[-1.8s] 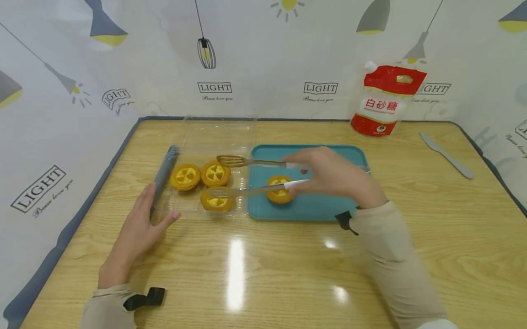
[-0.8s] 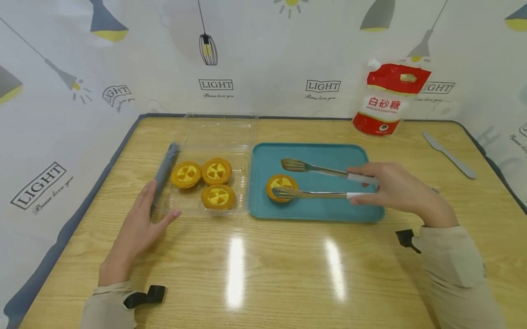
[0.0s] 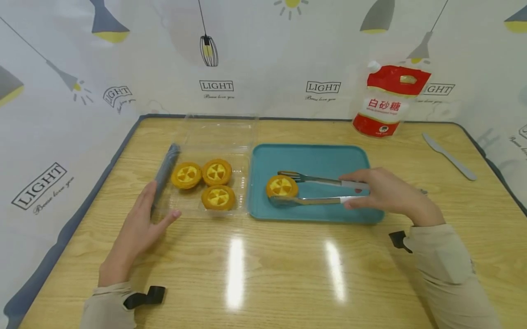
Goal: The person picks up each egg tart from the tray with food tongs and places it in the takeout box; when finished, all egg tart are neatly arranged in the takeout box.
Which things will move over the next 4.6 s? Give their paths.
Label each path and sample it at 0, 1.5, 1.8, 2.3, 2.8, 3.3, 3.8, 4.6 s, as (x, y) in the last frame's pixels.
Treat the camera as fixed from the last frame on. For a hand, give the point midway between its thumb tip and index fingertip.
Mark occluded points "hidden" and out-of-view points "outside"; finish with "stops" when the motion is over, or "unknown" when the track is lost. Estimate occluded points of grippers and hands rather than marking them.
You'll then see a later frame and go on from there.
metal food tongs with white handles: (340, 191) (340, 181) (319, 179) (266, 183) (254, 185) (244, 186) stops
yellow egg tart: (282, 188) (275, 175) (251, 173) (200, 186) (192, 191) (187, 195) (187, 194) (189, 200)
right hand: (338, 191) (339, 183) (317, 180) (269, 183) (256, 186) (246, 185) (243, 185) (242, 188)

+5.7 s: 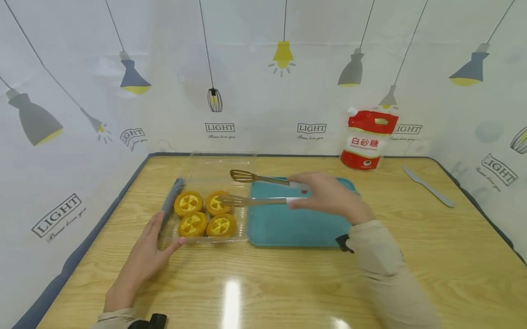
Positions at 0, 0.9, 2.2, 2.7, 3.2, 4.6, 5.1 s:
metal food tongs with white handles: (288, 191) (378, 191) (421, 212) (425, 218) (429, 229) stops
right hand: (287, 192) (375, 193) (417, 211) (419, 220) (418, 227) (345, 200) (282, 185)

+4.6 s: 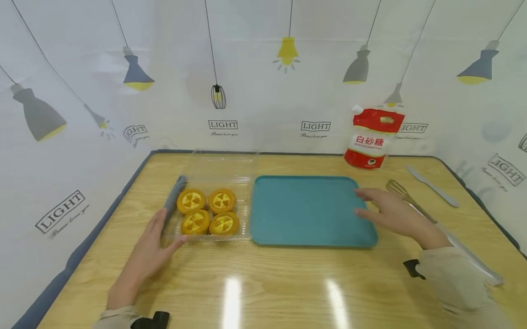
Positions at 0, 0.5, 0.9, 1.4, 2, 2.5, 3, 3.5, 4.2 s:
clear plastic takeout box with hinged lid: (216, 198) (216, 198) (216, 198) (216, 197) (212, 190) (206, 196) (206, 204) (206, 209) (206, 209)
left hand: (180, 219) (180, 218) (180, 218) (182, 218) (181, 219) (140, 195) (157, 187) (168, 209) (166, 215)
right hand: (350, 199) (286, 184) (267, 163) (260, 156) (257, 152) (258, 164) (255, 180) (253, 191) (252, 222)

